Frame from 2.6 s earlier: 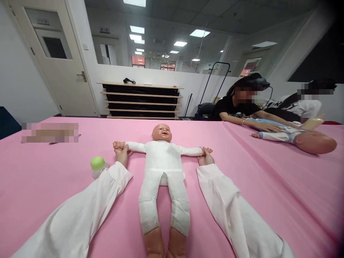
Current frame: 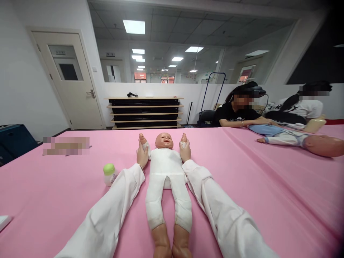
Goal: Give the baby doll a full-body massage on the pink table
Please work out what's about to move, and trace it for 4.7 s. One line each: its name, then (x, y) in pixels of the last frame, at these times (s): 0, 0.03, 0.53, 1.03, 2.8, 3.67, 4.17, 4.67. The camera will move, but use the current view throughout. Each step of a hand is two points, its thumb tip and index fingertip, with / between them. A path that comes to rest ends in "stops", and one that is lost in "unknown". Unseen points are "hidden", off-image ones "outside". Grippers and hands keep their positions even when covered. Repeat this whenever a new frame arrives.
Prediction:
right hand: (180, 143)/(186, 139) (180, 143)/(186, 140) (183, 147)/(186, 142) (180, 149)/(181, 144) unknown

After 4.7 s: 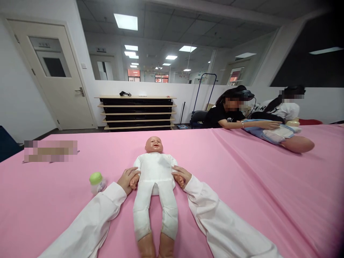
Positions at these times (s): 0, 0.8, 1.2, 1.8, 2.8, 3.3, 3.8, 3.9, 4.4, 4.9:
left hand: (133, 182)/(140, 173) (133, 182)/(139, 173) (136, 164)/(131, 152) unknown
right hand: (175, 180)/(172, 174) (174, 179)/(172, 173) (174, 156)/(175, 149) (164, 146)/(167, 143) (172, 159)/(174, 147) (171, 171)/(169, 170) (174, 164)/(174, 157) (174, 150)/(175, 142) (167, 144)/(169, 140) (165, 147)/(164, 145)

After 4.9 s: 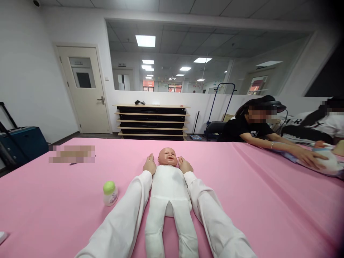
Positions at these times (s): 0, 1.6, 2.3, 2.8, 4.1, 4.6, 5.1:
left hand: (154, 161)/(153, 154) (148, 195)/(152, 185) (151, 159)/(149, 155) (150, 159)/(146, 153) (144, 203)/(153, 195) (152, 161)/(146, 151) (151, 161)/(150, 155)
right hand: (179, 161)/(178, 158) (196, 186)/(193, 182) (181, 158)/(182, 158) (182, 157)/(183, 155) (191, 197)/(187, 193) (191, 160)/(192, 154) (184, 161)/(185, 159)

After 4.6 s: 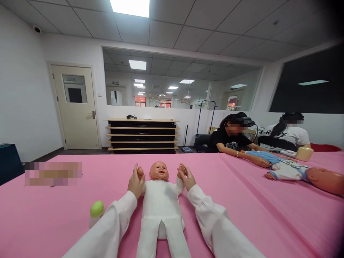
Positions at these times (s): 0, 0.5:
right hand: (180, 172)/(181, 165) (174, 174)/(176, 171)

